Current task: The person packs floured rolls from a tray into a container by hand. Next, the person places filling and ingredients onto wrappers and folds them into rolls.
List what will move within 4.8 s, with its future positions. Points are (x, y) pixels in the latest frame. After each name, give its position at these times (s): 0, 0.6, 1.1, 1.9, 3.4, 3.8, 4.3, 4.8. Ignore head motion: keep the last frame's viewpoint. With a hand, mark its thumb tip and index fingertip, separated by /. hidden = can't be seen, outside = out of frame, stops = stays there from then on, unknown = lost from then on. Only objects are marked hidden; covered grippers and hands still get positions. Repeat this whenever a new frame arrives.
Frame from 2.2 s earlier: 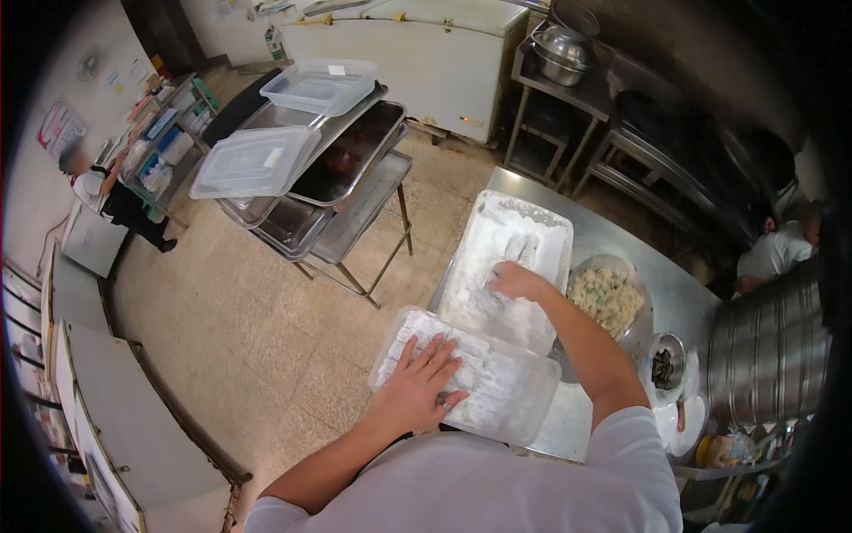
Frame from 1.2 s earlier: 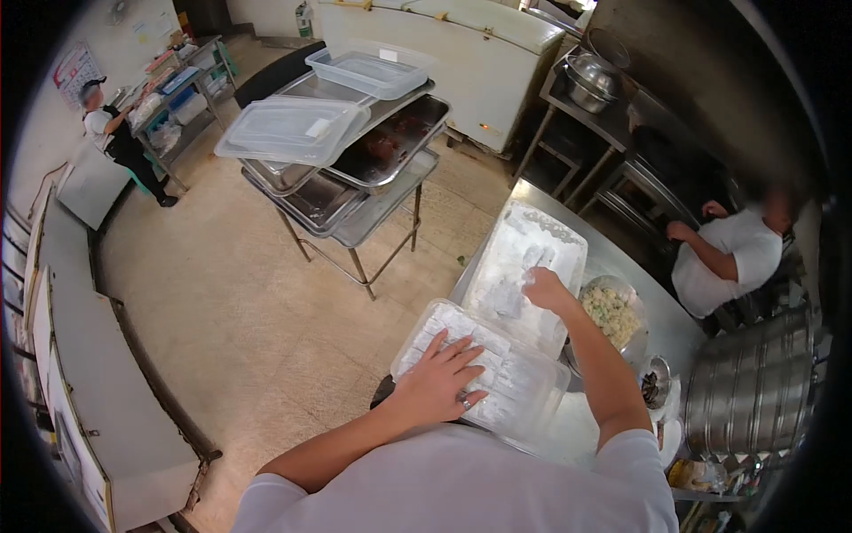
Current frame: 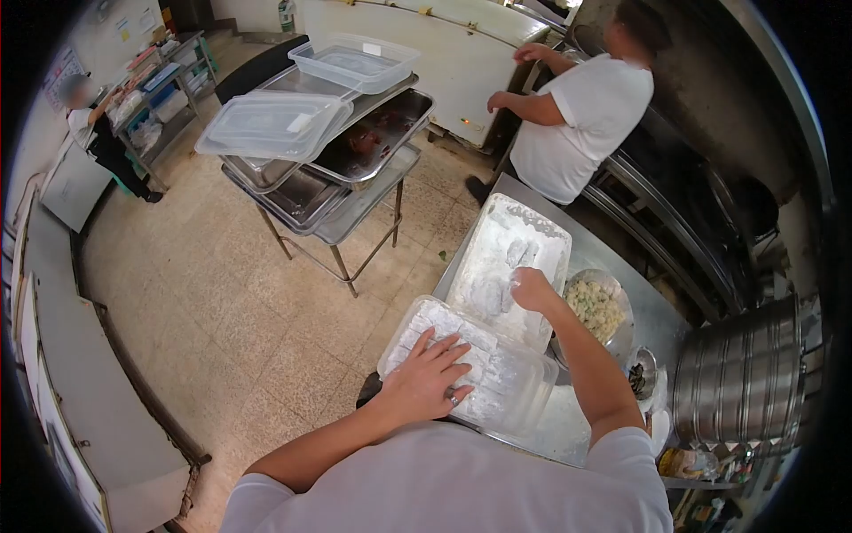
floured roll: (494, 294) (484, 293) (550, 336) (509, 369) (511, 366) (511, 366) (511, 366) hidden
floured roll: (515, 252) (515, 252) (515, 252) (515, 252) (515, 252) (509, 249) (500, 246) (515, 272)
left hand: (467, 389)/(467, 370) (466, 389)/(468, 369) (473, 396)/(479, 353) (471, 400)/(477, 355) (466, 375)/(457, 344) (467, 377)/(461, 347) (465, 380)/(462, 351) (467, 384)/(462, 355)
right hand: (511, 291)/(513, 277) (491, 299)/(490, 280) (552, 340)/(550, 328) (506, 376)/(531, 360) (489, 232)/(491, 220) (515, 241)/(520, 234) (500, 252)/(507, 237) (509, 285)/(513, 270)

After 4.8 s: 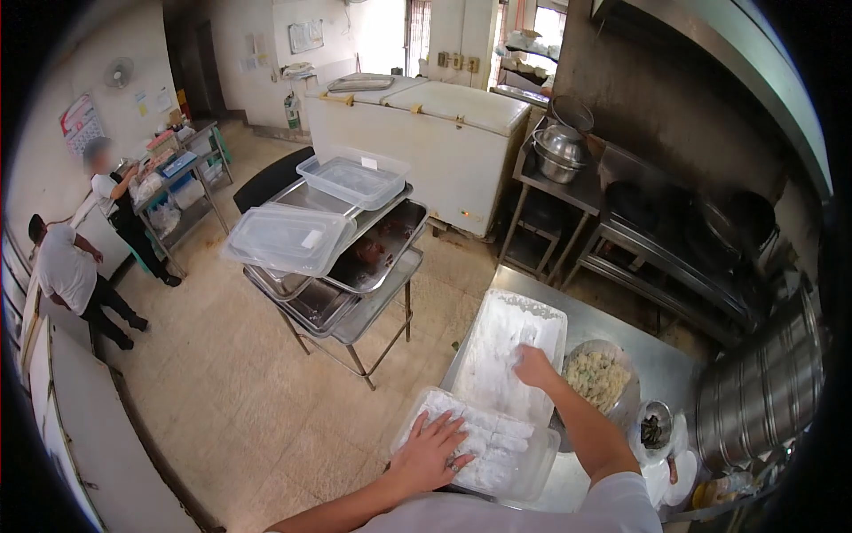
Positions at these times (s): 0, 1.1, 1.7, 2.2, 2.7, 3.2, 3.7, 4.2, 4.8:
floured roll: (516, 356) (509, 370) (511, 366) (501, 370) (508, 375) (539, 427) (518, 466) (495, 469) (500, 469)
left hand: (470, 457)/(465, 434) (468, 458)/(464, 434) (468, 455)/(464, 434) (469, 457)/(465, 436) (467, 459)/(464, 439) (466, 469)/(470, 448) (463, 476)/(471, 456) (462, 476)/(470, 456) (479, 492)/(492, 457)
right hand: (510, 368)/(514, 355) (514, 374)/(508, 362) (504, 367)/(514, 364) (496, 377)/(503, 364) (511, 381)/(507, 369) (538, 435)/(537, 419) (515, 470)/(528, 459) (494, 482)/(508, 466) (496, 480)/(527, 449)

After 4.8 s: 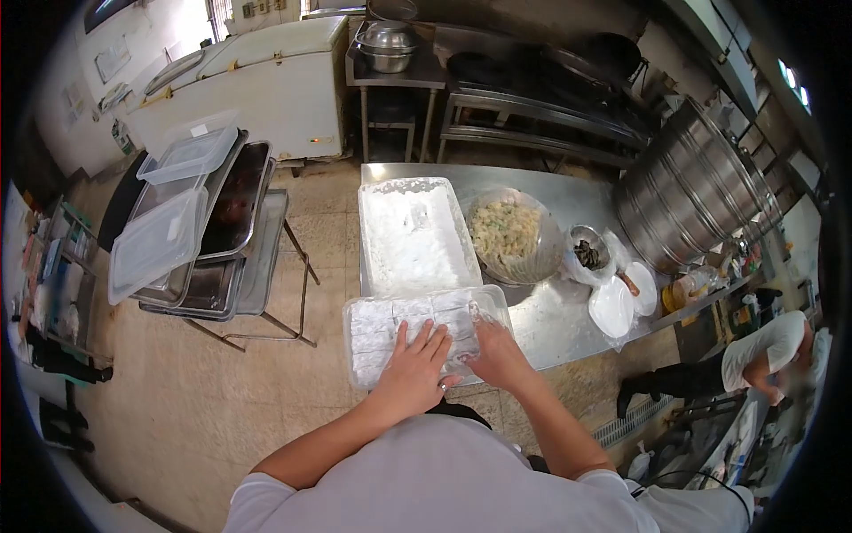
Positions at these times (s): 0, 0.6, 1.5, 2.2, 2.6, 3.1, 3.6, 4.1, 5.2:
floured roll: (418, 216) (418, 216) (408, 218) (418, 254) (423, 248) (433, 254) (475, 326) (470, 359) hidden
left hand: (457, 379)/(446, 339) (456, 351)/(456, 322) (428, 339)/(417, 321) (426, 338)/(418, 323) (428, 340)/(422, 326) (430, 341)/(423, 329) (433, 351)/(430, 339) (434, 355)/(431, 342) (453, 355)/(433, 329)
right hand: (465, 359)/(475, 315) (487, 315)/(485, 283) (404, 230)/(403, 217) (424, 260)/(419, 253) (428, 254)/(424, 247) (433, 253)/(429, 247) (474, 333)/(470, 324) (478, 360)/(484, 335) (442, 244)/(437, 231)

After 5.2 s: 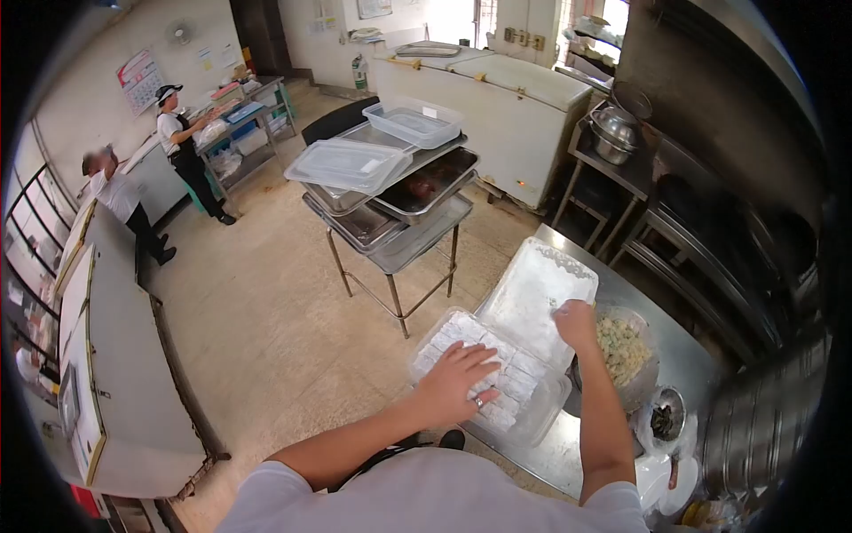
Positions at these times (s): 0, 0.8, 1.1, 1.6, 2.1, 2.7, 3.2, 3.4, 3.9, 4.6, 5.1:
clear plastic lid: (347, 165) (347, 165) (347, 169) (348, 165) (404, 232) (496, 375) stops
left hand: (494, 395)/(497, 365) (301, 200)/(308, 206) (285, 172)/(293, 186) (287, 167)/(294, 168) (305, 176)/(313, 180) (437, 327)/(437, 322) (439, 329)/(444, 317) (454, 336)/(459, 304) (486, 368)/(499, 332) (484, 371)/(496, 329) (470, 360)/(473, 311)
right hand: (557, 321)/(561, 309) (431, 229)/(442, 209) (360, 204)/(373, 182) (361, 200)/(372, 173) (452, 274)/(448, 248) (568, 399)/(567, 410) (562, 400)/(561, 405) (561, 398)/(560, 404) (539, 386)/(564, 371) (505, 376)/(534, 366) (504, 377)/(535, 368)

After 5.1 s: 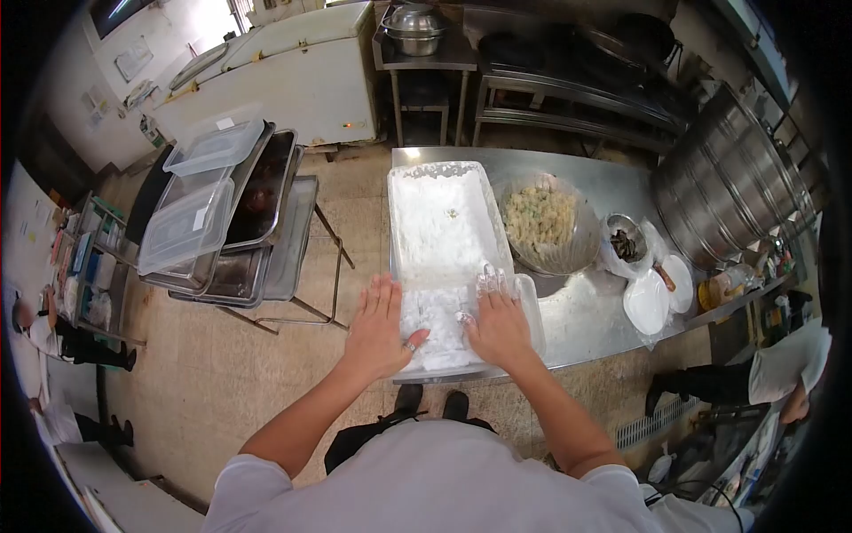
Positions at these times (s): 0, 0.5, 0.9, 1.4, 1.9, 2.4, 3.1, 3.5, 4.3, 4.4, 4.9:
left hand: (425, 330)/(391, 283) (429, 335)/(397, 285) (445, 338)/(418, 286) (443, 338)/(419, 287) (458, 315)/(423, 275) (361, 322)/(347, 325) (361, 302)/(360, 315) (363, 293)/(357, 299) (618, 286)/(614, 278) (638, 293)/(636, 286) (638, 315)/(631, 311)
right hand: (467, 320)/(486, 289) (487, 319)/(514, 282) (472, 323)/(498, 288) (472, 320)/(497, 287) (546, 279)/(550, 262) (525, 310)/(526, 279) (509, 320)/(510, 282) (507, 313)/(508, 274) (637, 316)/(639, 304) (644, 321)/(648, 310) (662, 315)/(662, 311)

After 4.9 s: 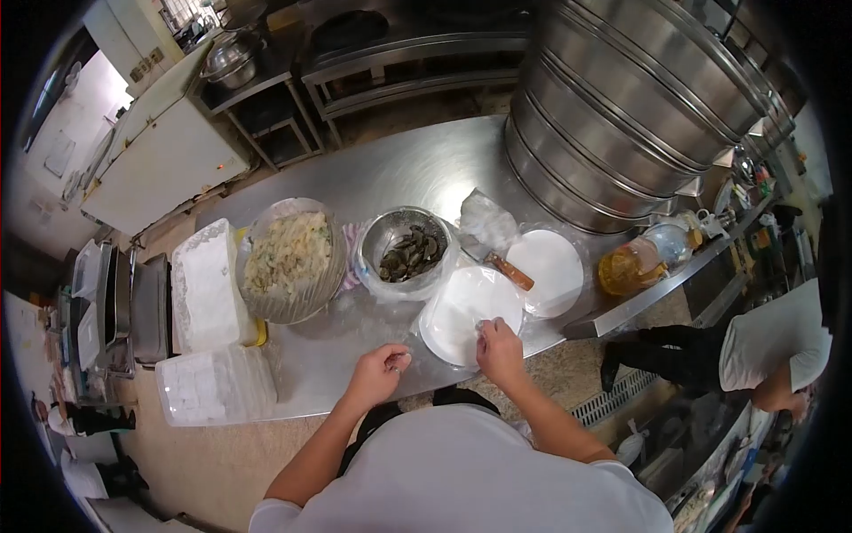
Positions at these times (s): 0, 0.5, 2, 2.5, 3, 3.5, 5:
round white wrapper: (471, 316) (471, 316) (454, 325) (437, 338) (340, 347) (338, 347) (323, 355)
left hand: (408, 360)/(406, 351) (376, 373)/(374, 363) (429, 389)/(436, 357) (405, 361)/(407, 337) (324, 393)/(324, 380) (325, 383)/(316, 385) (318, 384)/(316, 374)
right hand: (482, 343)/(481, 337) (457, 363)/(461, 355) (433, 370)/(432, 365) (403, 381)/(402, 375) (364, 380)/(360, 375) (366, 370)/(368, 356) (311, 271)/(310, 271)

